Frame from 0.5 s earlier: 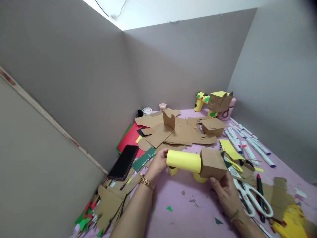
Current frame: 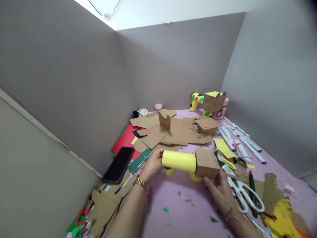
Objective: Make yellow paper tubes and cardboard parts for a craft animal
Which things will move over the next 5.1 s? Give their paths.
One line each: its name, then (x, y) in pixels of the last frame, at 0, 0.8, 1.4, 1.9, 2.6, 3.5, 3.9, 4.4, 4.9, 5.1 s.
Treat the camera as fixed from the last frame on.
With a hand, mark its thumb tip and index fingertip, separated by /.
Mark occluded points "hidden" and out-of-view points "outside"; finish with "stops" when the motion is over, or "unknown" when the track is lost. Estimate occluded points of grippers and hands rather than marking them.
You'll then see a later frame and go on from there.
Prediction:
right hand: (205, 175)/(207, 163) (203, 174)/(211, 157) (201, 175)/(209, 157) (237, 176)/(236, 156) (203, 174)/(210, 154) unknown

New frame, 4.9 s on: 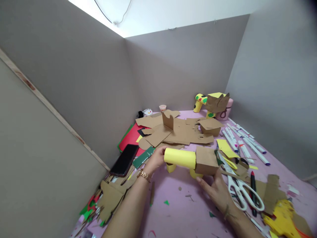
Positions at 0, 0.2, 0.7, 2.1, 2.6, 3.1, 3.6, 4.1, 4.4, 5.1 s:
long yellow paper tube: (180, 158) (180, 158) (180, 159) (176, 154) (175, 153) (176, 153) stops
small brown cardboard box: (207, 161) (206, 161) (206, 161) (201, 157) (200, 156) (200, 156) (201, 156) (195, 206) (197, 205) (205, 200)
right hand: (198, 175)/(205, 160) (197, 176)/(206, 160) (197, 176)/(205, 161) (199, 170)/(208, 153) (198, 169)/(208, 152) (198, 170)/(208, 152) (208, 166)/(213, 153) (214, 222)/(202, 189) (213, 217)/(205, 192) (222, 178)/(213, 171)

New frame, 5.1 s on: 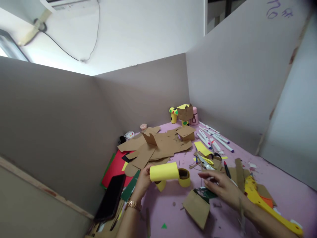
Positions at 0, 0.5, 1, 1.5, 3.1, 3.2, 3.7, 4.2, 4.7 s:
long yellow paper tube: (164, 172) (164, 172) (161, 171) (154, 187) hidden hidden hidden outside outside
left hand: (159, 168)/(160, 170) (159, 175)/(158, 172) (156, 172)/(154, 167) (150, 193)/(150, 184) unknown
right hand: (204, 179)/(196, 176) (174, 166)/(172, 163) (169, 167)/(167, 164) (177, 166)/(175, 163) unknown

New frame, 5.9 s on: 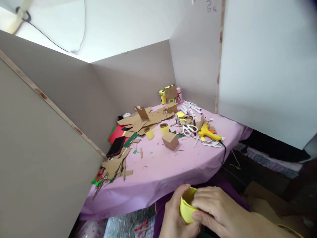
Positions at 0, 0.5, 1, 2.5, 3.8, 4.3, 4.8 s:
long yellow paper tube: (188, 206) (187, 206) (188, 207) (188, 215) (184, 183) (185, 181) (184, 180)
left hand: (202, 217)/(190, 187) (204, 216)/(187, 188) (203, 215)/(187, 188) (190, 202)/(188, 205) (185, 199)/(179, 200) (176, 191)/(176, 212) (165, 185)/(162, 179)
right hand: (194, 215)/(191, 218) (195, 209)/(193, 220) (196, 206)/(189, 211) (196, 203)/(191, 212) (197, 174)/(196, 174) (200, 172)/(197, 171) (203, 189)/(196, 192)

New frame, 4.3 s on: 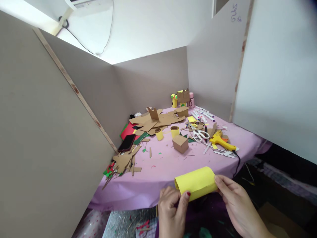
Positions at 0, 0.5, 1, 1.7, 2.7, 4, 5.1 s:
long yellow paper tube: (196, 184) (196, 181) (194, 180) (194, 181) (191, 192) (194, 193) (193, 204)
left hand: (186, 192)/(185, 212) (175, 184)/(172, 179) (208, 196)/(211, 192) (181, 190)/(181, 194) (184, 192)/(186, 187) (192, 196)/(189, 192) (201, 231)/(175, 176)
right hand: (213, 177)/(208, 176) (216, 193)/(209, 195) (209, 201)/(200, 201) (212, 178)/(206, 175) (207, 194)/(209, 197) (203, 197)/(210, 210) (210, 202)/(209, 215)

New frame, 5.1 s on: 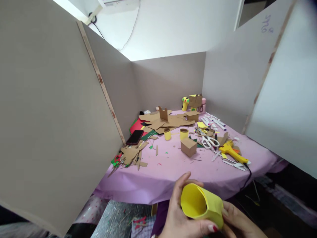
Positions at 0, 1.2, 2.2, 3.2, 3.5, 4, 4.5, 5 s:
long yellow paper tube: (203, 205) (200, 193) (197, 192) (198, 198) (196, 198) (203, 202) (204, 183) (201, 187)
left hand: (213, 230)/(187, 174) (190, 189)/(192, 192) (190, 199)/(189, 192) (209, 206)/(197, 184) (204, 203)/(195, 183) (204, 213)/(197, 185) (191, 192)/(188, 192) (189, 190)/(192, 199)
right hand: (220, 206)/(217, 219) (215, 199)/(216, 209) (221, 198)/(215, 210) (240, 197)/(233, 206) (227, 212)/(223, 214) (214, 216)/(208, 222) (222, 184)/(225, 198) (214, 192)/(214, 200)

